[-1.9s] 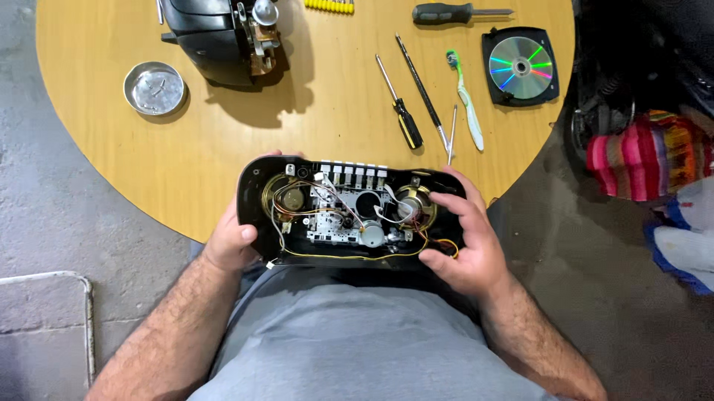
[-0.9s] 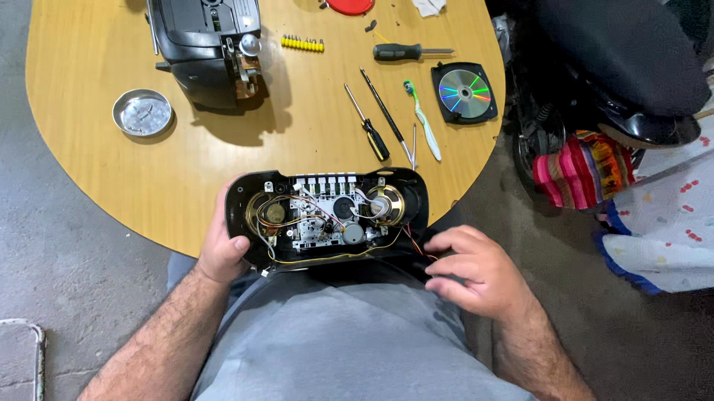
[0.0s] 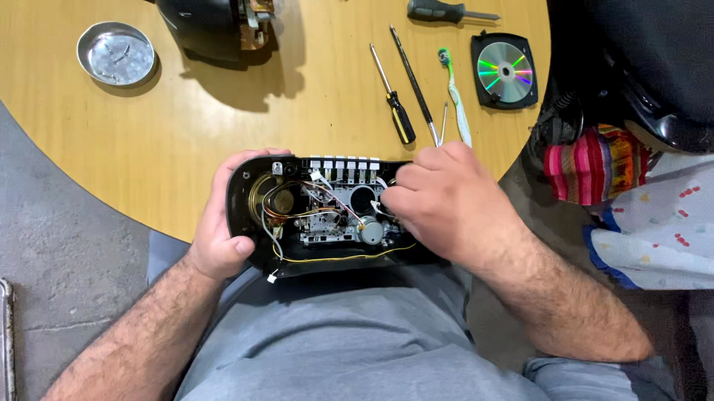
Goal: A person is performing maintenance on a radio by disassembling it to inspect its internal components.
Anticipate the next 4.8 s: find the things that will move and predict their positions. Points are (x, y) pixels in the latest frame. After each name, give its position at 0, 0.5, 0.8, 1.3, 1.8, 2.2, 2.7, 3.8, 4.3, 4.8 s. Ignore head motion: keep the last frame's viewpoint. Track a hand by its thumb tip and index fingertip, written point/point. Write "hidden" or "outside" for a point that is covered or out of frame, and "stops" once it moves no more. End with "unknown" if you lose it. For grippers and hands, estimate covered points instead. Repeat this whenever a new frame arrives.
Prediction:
radio front half with speakers and wires: (340, 216) (335, 210) (336, 208) (341, 205) (336, 204) (344, 196) (335, 202) (332, 198) (345, 192) (355, 195)
left hand: (249, 245)/(261, 155) (245, 236)/(258, 154) (244, 234)/(258, 153) (252, 231)/(261, 154) (254, 214)/(256, 148) (245, 200)/(246, 134) (258, 220)/(250, 131) (264, 213)/(258, 141) (254, 209)/(243, 121) (255, 42)/outside
right hand: (409, 185)/(413, 209) (400, 159)/(393, 185) (398, 165)/(388, 186) (422, 183)/(421, 185) (493, 169)/(501, 173) (481, 150)/(487, 151) (476, 145)/(479, 142) (463, 218)/(467, 214) (461, 218)/(465, 205) (495, 206)/(472, 196)

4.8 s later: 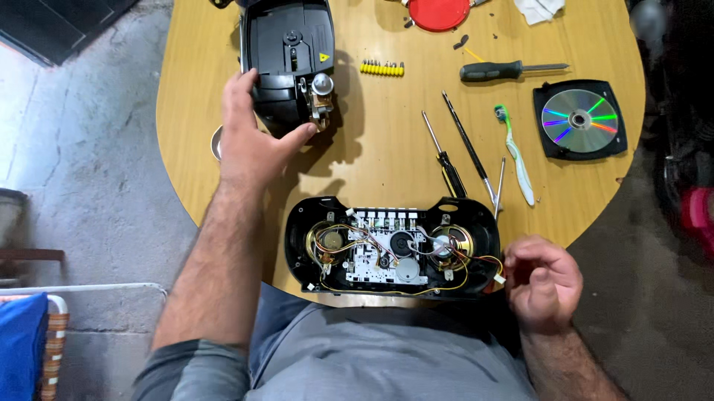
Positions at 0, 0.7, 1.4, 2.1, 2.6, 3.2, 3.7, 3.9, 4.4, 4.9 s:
black radio rear half with circuit board and silver knob: (288, 61) (309, 88) (317, 87) (314, 82) (315, 79) (319, 76) (317, 71) (319, 77) (317, 66) (340, 70)
left hand: (310, 128)/(250, 71) (281, 138)/(252, 81) (322, 155)/(252, 85) (289, 149)/(256, 118) (323, 166)/(242, 101) (288, 116)/(256, 73) (276, 110)/(256, 83) (279, 106)/(258, 77) (274, 106)/(261, 74) (260, 101)/(259, 54)
right hand: (540, 271)/(520, 256) (530, 275)/(512, 260) (524, 274)/(510, 262) (510, 265)/(507, 258) (512, 262)/(509, 257) (528, 251)/(525, 247) (427, 66)/(431, 11) (422, 52)/(415, 39) (457, 54)/(418, 36) (438, 62)/(447, 47)

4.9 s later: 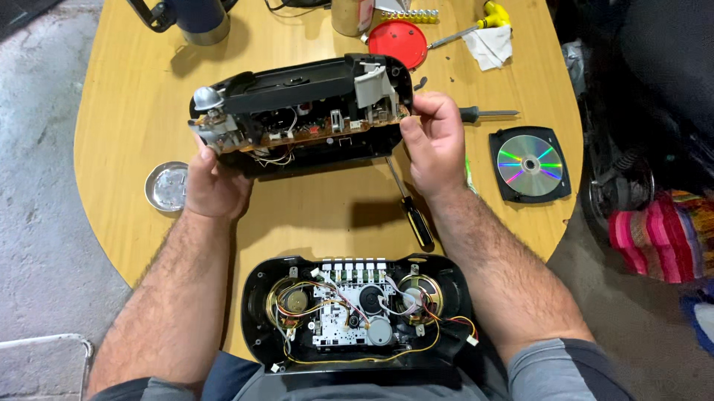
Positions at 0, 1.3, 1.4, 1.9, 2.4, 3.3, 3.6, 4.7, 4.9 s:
black radio rear half with circuit board and silver knob: (303, 115) (325, 115) (323, 114) (317, 117) (292, 120) (290, 121) (314, 119) (304, 120) (304, 121)
left hand: (212, 150)/(209, 96) (217, 142)/(221, 101) (215, 140)/(222, 98) (257, 161)/(238, 134) (189, 137)/(219, 117) (185, 144)/(215, 131) (226, 159)/(222, 133) (185, 146)/(222, 123) (183, 141)/(221, 115)
right hand: (409, 117)/(416, 100) (441, 111)/(440, 107) (440, 111)/(439, 108) (433, 108)/(428, 103) (383, 142)/(400, 109) (383, 143)/(401, 118) (396, 134)/(420, 107) (412, 135)/(419, 94) (424, 134)/(422, 93)

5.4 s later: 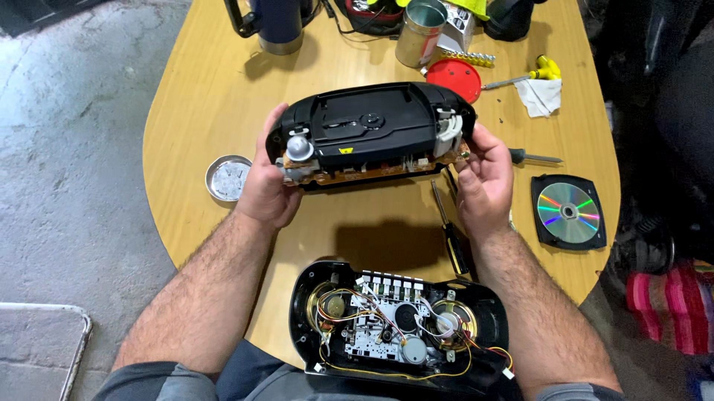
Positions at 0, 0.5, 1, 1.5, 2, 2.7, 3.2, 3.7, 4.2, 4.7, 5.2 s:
radio front half with speakers and wires: (398, 320) (398, 320) (398, 320) (398, 320) (398, 320) (398, 320) (398, 320) (398, 320) (391, 335) (391, 356) (395, 358)
black radio rear half with circuit board and silver knob: (370, 134) (368, 138) (335, 129) (348, 129) (308, 101) (293, 135) (308, 146) (310, 176) stops
left hand: (273, 172)/(281, 106) (324, 194)/(287, 107) (278, 202)/(214, 82) (299, 155)/(269, 118) (290, 125)/(244, 106) (293, 126)/(266, 107) (309, 160)/(276, 117) (287, 255)/(270, 210) (328, 398)/(311, 269) outside/(311, 294) outside/(310, 304)
right hand: (463, 170)/(473, 131) (466, 161)/(465, 123) (500, 195)/(463, 115) (509, 186)/(475, 107) (444, 183)/(439, 145) (419, 187)/(428, 161) (443, 175)/(449, 160) (564, 239)/(556, 215) (484, 364)/(489, 313) (452, 375)/(439, 356) (499, 360)/(506, 356)

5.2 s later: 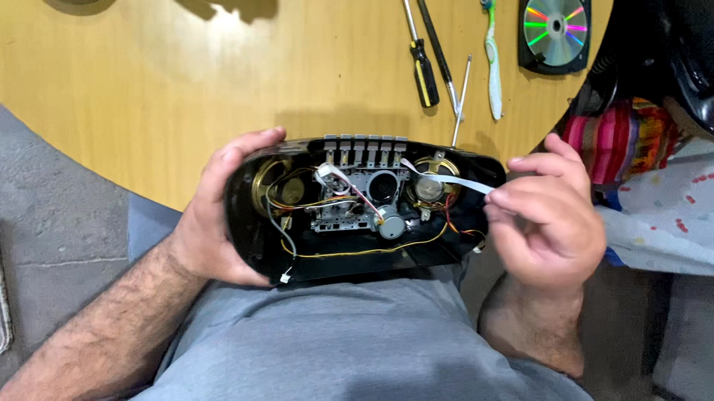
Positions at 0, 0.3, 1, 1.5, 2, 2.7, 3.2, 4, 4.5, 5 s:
radio front half with speakers and wires: (363, 211) (356, 210) (347, 214) (337, 215) (336, 220) (345, 217) (348, 214) (360, 226) (361, 226) (349, 223)
left hand: (285, 283)/(240, 153) (287, 280)/(237, 149) (285, 285)/(243, 144) (265, 289)/(231, 146) (272, 293)/(222, 155) (272, 286)/(210, 149) (269, 289)/(208, 150) (281, 295)/(213, 164) (279, 292)/(212, 165) (281, 288)/(218, 166)
right hand: (477, 200)/(487, 195) (510, 185)/(516, 192) (492, 250)/(484, 250) (491, 214)/(498, 211) (514, 233)/(526, 245) (484, 241)/(494, 235) (469, 256)/(483, 252) (374, 316)/(382, 296) (313, 257)/(326, 258) (417, 207)/(416, 198)

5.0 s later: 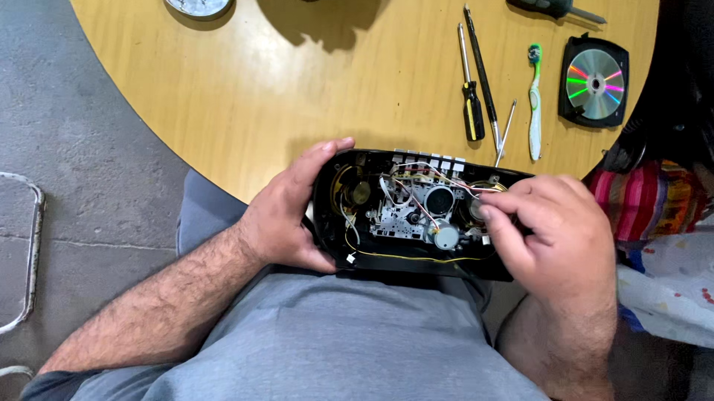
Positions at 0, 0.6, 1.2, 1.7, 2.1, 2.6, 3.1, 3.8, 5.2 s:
radio front half with speakers and wires: (424, 213) (427, 217) (422, 217) (415, 216) (415, 211) (412, 208) (407, 209) (411, 209) (363, 186)
left hand: (352, 265)/(333, 148) (354, 271)/(333, 153) (355, 267)/(339, 157) (357, 268)/(340, 164) (357, 267)/(338, 157) (357, 261)/(337, 156) (356, 265)/(335, 160) (354, 265)/(335, 164) (297, 232)/(296, 100)
right hand: (485, 207)/(484, 199) (418, 226)/(421, 209) (390, 214)/(373, 177) (383, 201)/(377, 183) (382, 188)/(382, 183) (379, 189)/(370, 164) (372, 190)/(366, 171) (373, 188)/(370, 186) (556, 160)/(551, 153)

